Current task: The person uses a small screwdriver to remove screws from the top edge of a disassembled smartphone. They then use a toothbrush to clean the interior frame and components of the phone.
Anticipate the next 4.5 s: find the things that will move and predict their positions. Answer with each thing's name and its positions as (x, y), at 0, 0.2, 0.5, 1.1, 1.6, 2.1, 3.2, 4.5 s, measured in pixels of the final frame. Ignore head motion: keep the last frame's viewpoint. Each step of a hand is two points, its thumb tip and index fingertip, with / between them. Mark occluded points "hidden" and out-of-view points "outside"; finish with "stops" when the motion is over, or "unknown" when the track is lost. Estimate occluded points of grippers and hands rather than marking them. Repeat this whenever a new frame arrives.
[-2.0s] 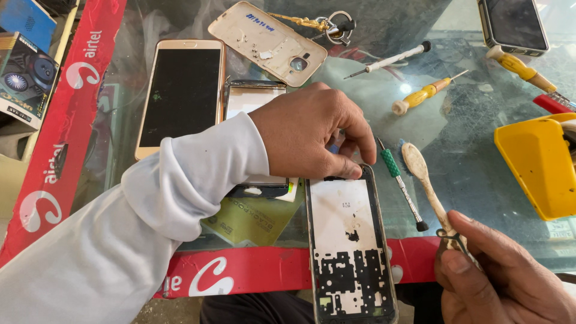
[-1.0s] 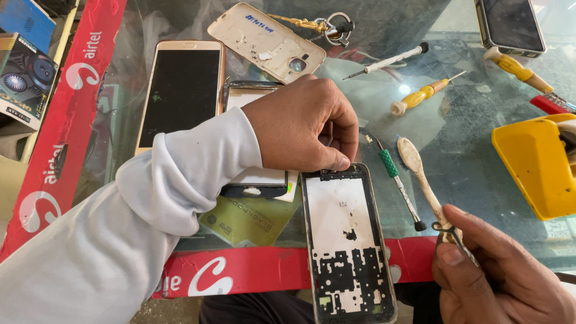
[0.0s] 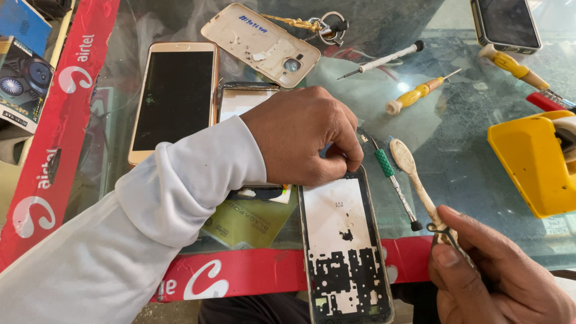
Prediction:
disassembled phone frame: (345, 247) (345, 246) (346, 245) (346, 245) (346, 244) (345, 244) (341, 243) (331, 243)
worn white toothbrush: (436, 219) (437, 218) (436, 217) (438, 217) (441, 217) (417, 217) (379, 255) (349, 262)
left hand: (336, 164)/(345, 171) (333, 164)/(351, 168) (315, 166)/(352, 172) (307, 161)/(351, 170) (320, 159)/(357, 162) (314, 169)/(330, 172) (321, 167)/(334, 167) (319, 166)/(330, 165)
right hand: (447, 250)/(455, 218) (451, 250)/(457, 218) (451, 248)/(458, 216) (452, 250)/(457, 216) (456, 252)/(460, 218) (430, 248)/(433, 214) (385, 275)/(394, 228) (355, 289)/(352, 239)

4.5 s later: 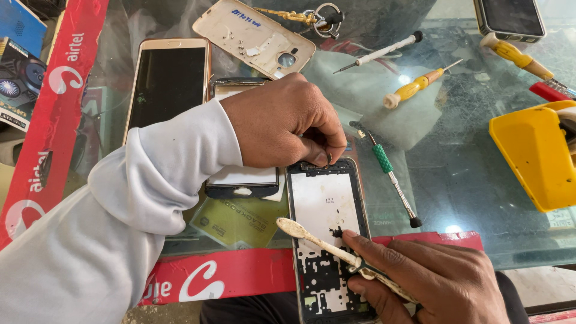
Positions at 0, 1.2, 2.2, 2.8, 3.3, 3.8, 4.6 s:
left hand: (317, 162)/(328, 161) (321, 156)/(329, 154) (323, 158)/(338, 155) (324, 163)/(330, 165) (323, 171)/(339, 160) (310, 179)/(332, 165) (312, 172)/(327, 164)
right hand: (355, 286)/(352, 235) (353, 284)/(349, 234) (352, 291)/(350, 235) (357, 293)/(350, 236) (353, 295)/(349, 239) (352, 295)/(348, 239) (359, 297)/(349, 241)

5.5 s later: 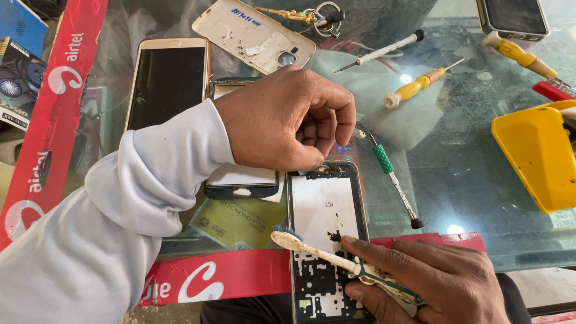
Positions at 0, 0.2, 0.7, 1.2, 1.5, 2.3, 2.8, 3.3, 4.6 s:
disassembled phone frame: (329, 243) (330, 243) (332, 243) (322, 244) (325, 244) (332, 245) (320, 244) (283, 239) (285, 239)
worn white toothbrush: (348, 265) (350, 264) (521, 215) (436, 190) (421, 180) (446, 173) (452, 180) (443, 238) (400, 249)
left hand: (316, 158)/(329, 150) (320, 158)/(334, 158) (309, 175)/(325, 173) (289, 198)/(308, 176) (301, 204)/(305, 176) (317, 223)/(316, 189) (339, 273)/(327, 206) (331, 264)/(317, 206) (337, 242)/(319, 198)
right hand: (353, 294)/(348, 240) (359, 295)/(354, 243) (516, 240)/(486, 200) (440, 210)/(455, 179) (426, 216)/(439, 184) (459, 196)/(461, 159) (465, 201)/(466, 165) (461, 266)/(455, 231) (412, 272)/(408, 244)

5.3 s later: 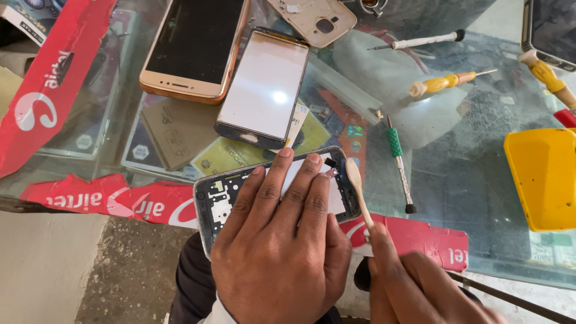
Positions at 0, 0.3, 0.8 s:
worn white toothbrush: (371, 227) (369, 220) (386, 259)
right hand: (380, 275)/(379, 240) (394, 281)/(402, 250) (397, 278)/(403, 251)

